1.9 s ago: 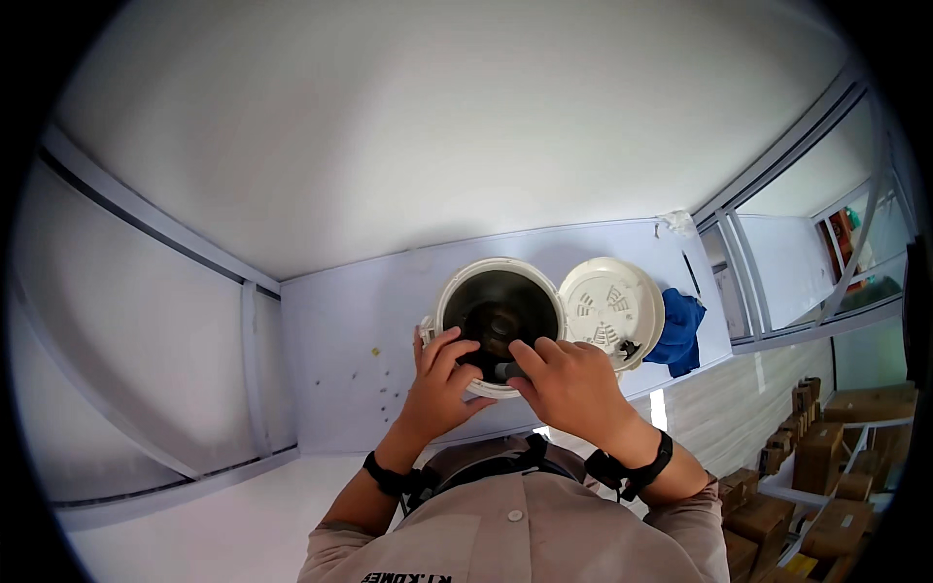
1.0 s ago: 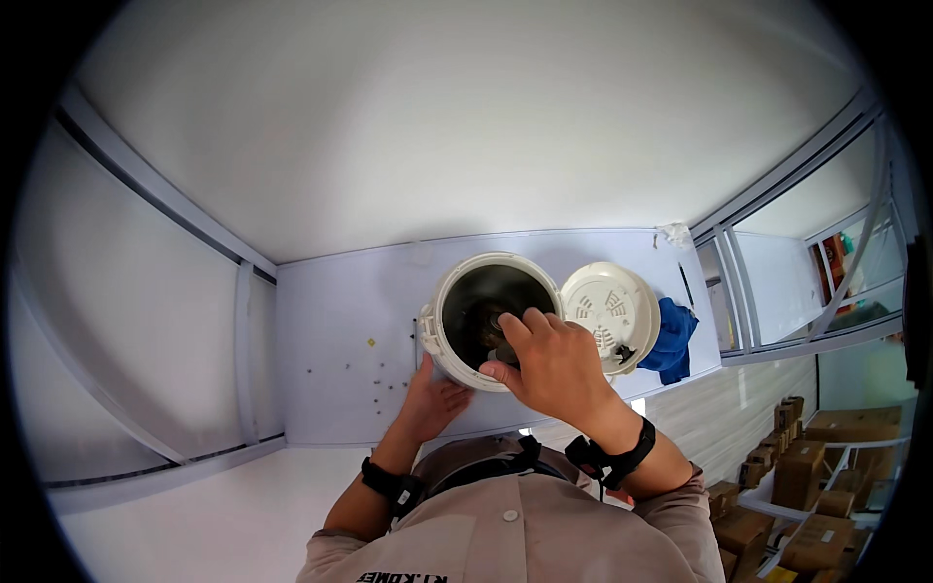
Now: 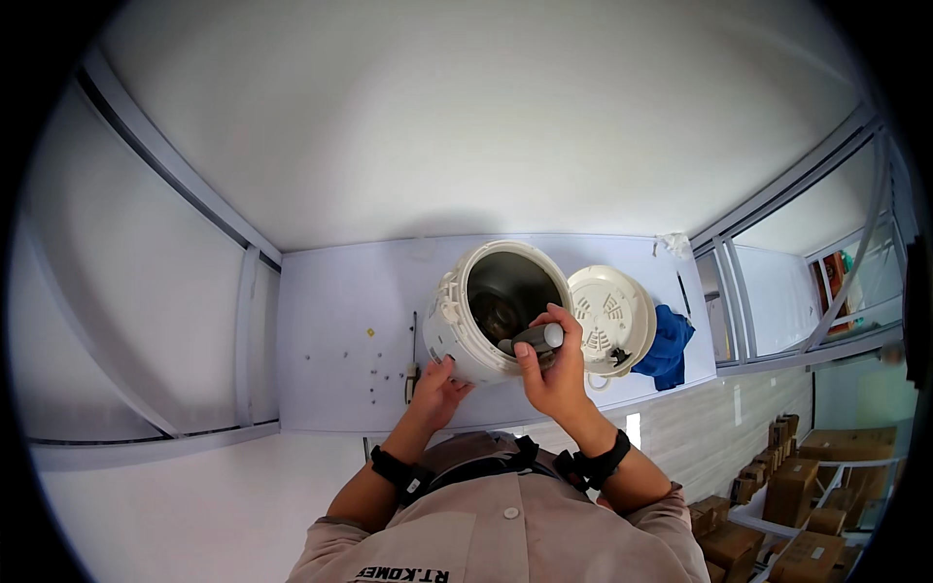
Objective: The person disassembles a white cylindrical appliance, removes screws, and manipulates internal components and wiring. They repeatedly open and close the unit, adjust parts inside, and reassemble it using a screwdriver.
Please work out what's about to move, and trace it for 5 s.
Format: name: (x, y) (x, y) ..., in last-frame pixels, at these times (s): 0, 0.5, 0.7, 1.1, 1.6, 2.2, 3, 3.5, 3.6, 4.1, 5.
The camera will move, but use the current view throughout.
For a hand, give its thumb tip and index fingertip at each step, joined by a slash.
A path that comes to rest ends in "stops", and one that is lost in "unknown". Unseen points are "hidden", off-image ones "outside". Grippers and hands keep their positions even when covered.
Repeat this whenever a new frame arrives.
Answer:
gray-handled screwdriver: (525, 341) (541, 345) (550, 341) (567, 342) (568, 338) (581, 331) (586, 335) (589, 338) (584, 331) (577, 326) (569, 328)
left hand: (447, 357)/(459, 345) (445, 361)/(448, 341) (446, 362)/(448, 344) (466, 368)/(460, 348) (477, 367)/(461, 346) (463, 363)/(457, 343) (502, 365)/(491, 348) (484, 361)/(475, 350) (473, 359)/(466, 351) (462, 347)/(461, 339) (456, 343)/(456, 327)
right hand: (518, 347)/(549, 307) (528, 348)/(566, 312) (543, 342)/(578, 311) (567, 338)/(588, 321) (565, 334)/(580, 320) (572, 327)/(575, 316) (578, 330)/(558, 317) (577, 327)/(561, 315) (575, 326)/(566, 315) (580, 322)/(578, 312) (584, 316)/(579, 295)

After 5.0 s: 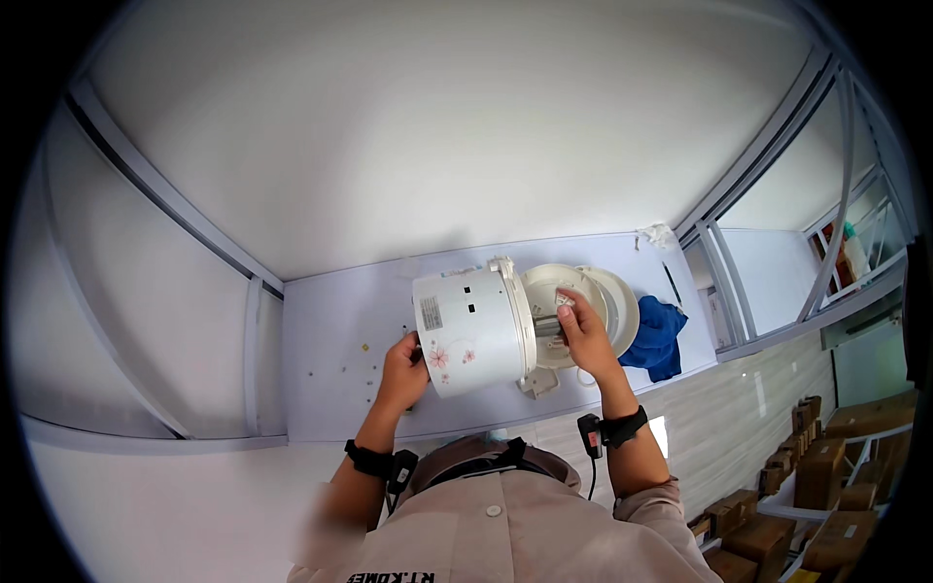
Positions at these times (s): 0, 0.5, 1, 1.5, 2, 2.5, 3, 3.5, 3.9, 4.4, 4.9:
gray-handled screwdriver: (547, 326) (548, 328) (544, 327) (540, 332) (542, 330) (545, 320) (544, 312) (584, 297) (616, 333) (546, 341) (546, 344)
right hand: (559, 313)/(554, 294) (553, 315)/(556, 299) (553, 315)/(555, 296) (547, 325)/(549, 302) (546, 314)/(546, 310) (544, 316)/(547, 307) (544, 312)/(546, 301) (614, 285)/(617, 270) (640, 302)/(632, 277) (514, 341)/(532, 321) (514, 342)/(528, 326)

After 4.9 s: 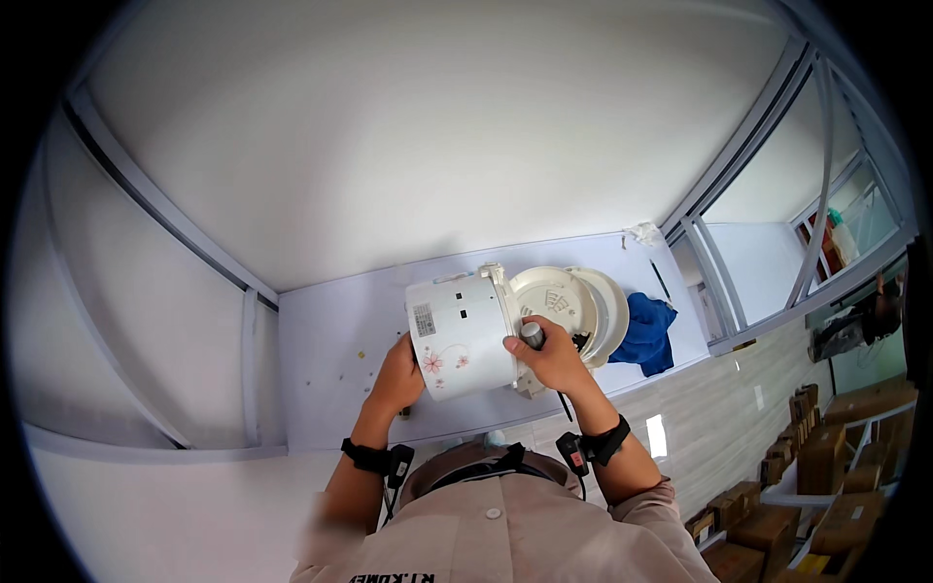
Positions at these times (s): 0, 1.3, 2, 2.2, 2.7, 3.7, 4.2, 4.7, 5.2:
white cylindrical rice cooker body: (465, 334) (469, 332) (436, 336) (429, 337) (422, 344) (437, 338) stops
gray-handled screwdriver: (538, 343) (539, 342) (511, 362) (501, 365) (486, 382) (516, 377) (530, 367) (543, 350) (543, 330)
cream round vented base cover: (550, 315) (550, 315) (550, 315) (550, 315) (550, 315) (550, 315) (550, 315) (550, 315) (510, 285)
left hand: (439, 354)/(433, 335) (407, 353)/(440, 363) (383, 351)/(416, 341) (372, 354)/(401, 346) (345, 359)/(369, 350) (403, 353)/(361, 331) (418, 352)/(370, 324) stops
right hand: (507, 342)/(519, 327) (509, 339)/(516, 332) (481, 362)/(489, 344) (475, 368)/(485, 354) (464, 391)/(479, 379) (500, 391)/(497, 370) (514, 380)/(510, 369) (526, 359)/(526, 352) (535, 334)/(535, 310)

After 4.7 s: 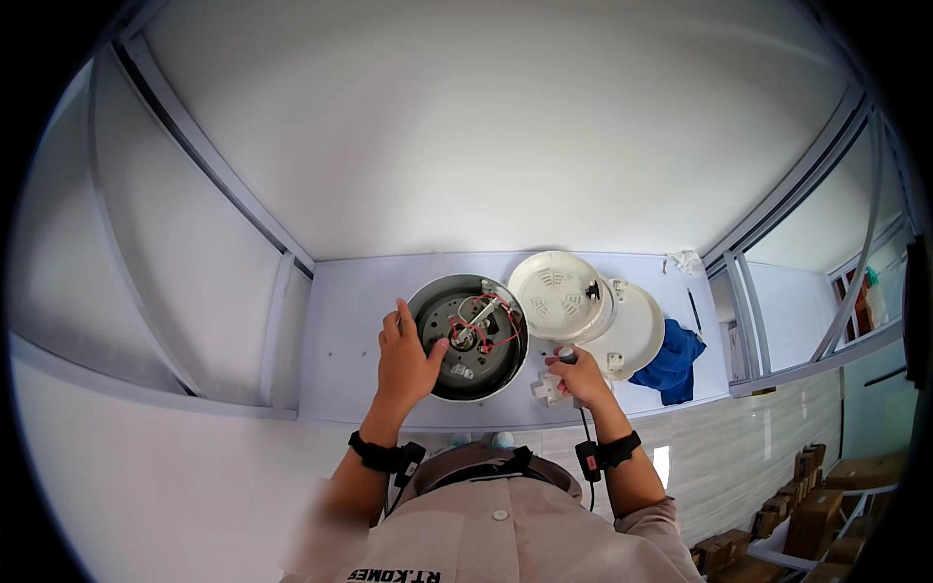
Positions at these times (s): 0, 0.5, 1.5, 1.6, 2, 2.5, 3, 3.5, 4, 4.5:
gray-handled screwdriver: (569, 360) (571, 340) (600, 373) (597, 374) (587, 374) (578, 360) (522, 330) (515, 327) (525, 322) (528, 331)
cream round vented base cover: (555, 294) (548, 288) (596, 318) (594, 319) (576, 318) (563, 299) stops
left hand: (442, 342)/(399, 302) (443, 341)/(402, 300) (466, 342)/(456, 331) (469, 343)/(463, 332) (473, 342)/(468, 333) (473, 337)/(467, 335) (476, 336)/(470, 332) (482, 338)/(475, 333) stops
right hand: (550, 367)/(551, 359) (563, 343)/(567, 319) (585, 370)/(601, 365) (584, 371)/(599, 365) (573, 372)/(587, 364) (557, 359)/(568, 345) (515, 336)/(510, 320) (513, 331)/(505, 320) (513, 335)/(512, 314) (517, 338)/(516, 321)

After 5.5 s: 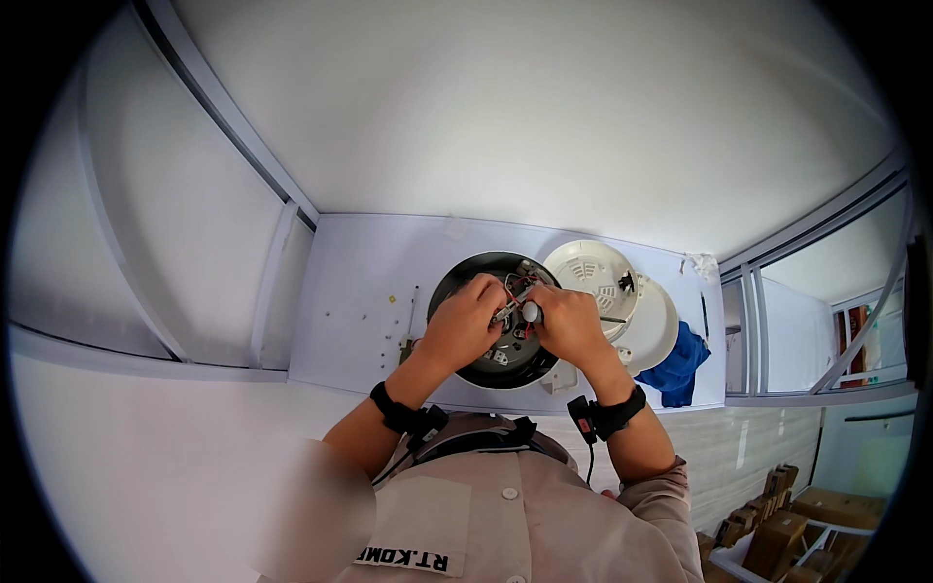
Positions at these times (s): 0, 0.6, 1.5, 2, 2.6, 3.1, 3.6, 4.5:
gray-handled screwdriver: (541, 313) (539, 309) (536, 294) (532, 291) (534, 286) (538, 293) (537, 327) (542, 315)
left hand: (500, 322)/(497, 305) (497, 321)/(490, 313) (489, 307)/(482, 296) (491, 309)/(489, 288) (493, 305)/(502, 273) (490, 311)/(500, 280) (493, 313)/(503, 282) (497, 312)/(499, 288)
right hand: (540, 318)/(533, 302) (537, 311)/(534, 296) (527, 298)/(528, 282) (528, 294)/(530, 282) (521, 292)/(527, 268) (525, 297)/(529, 279) (531, 333)/(533, 316) (533, 323)/(535, 308)

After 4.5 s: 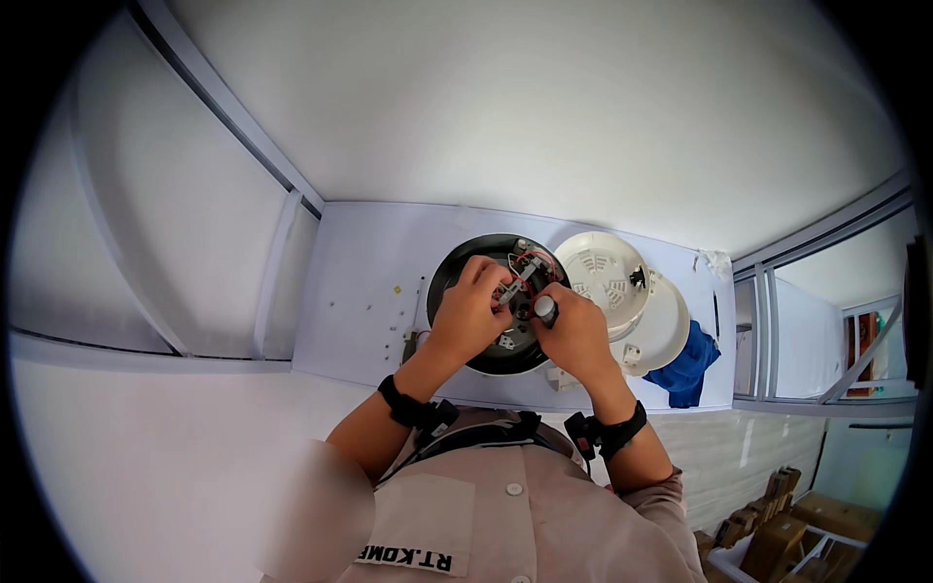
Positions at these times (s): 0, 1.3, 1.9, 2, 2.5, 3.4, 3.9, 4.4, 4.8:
left hand: (503, 307)/(506, 282) (511, 309)/(513, 291) (514, 309)/(516, 291) (513, 310)/(517, 292) (517, 311)/(518, 291) (514, 311)/(509, 307) stops

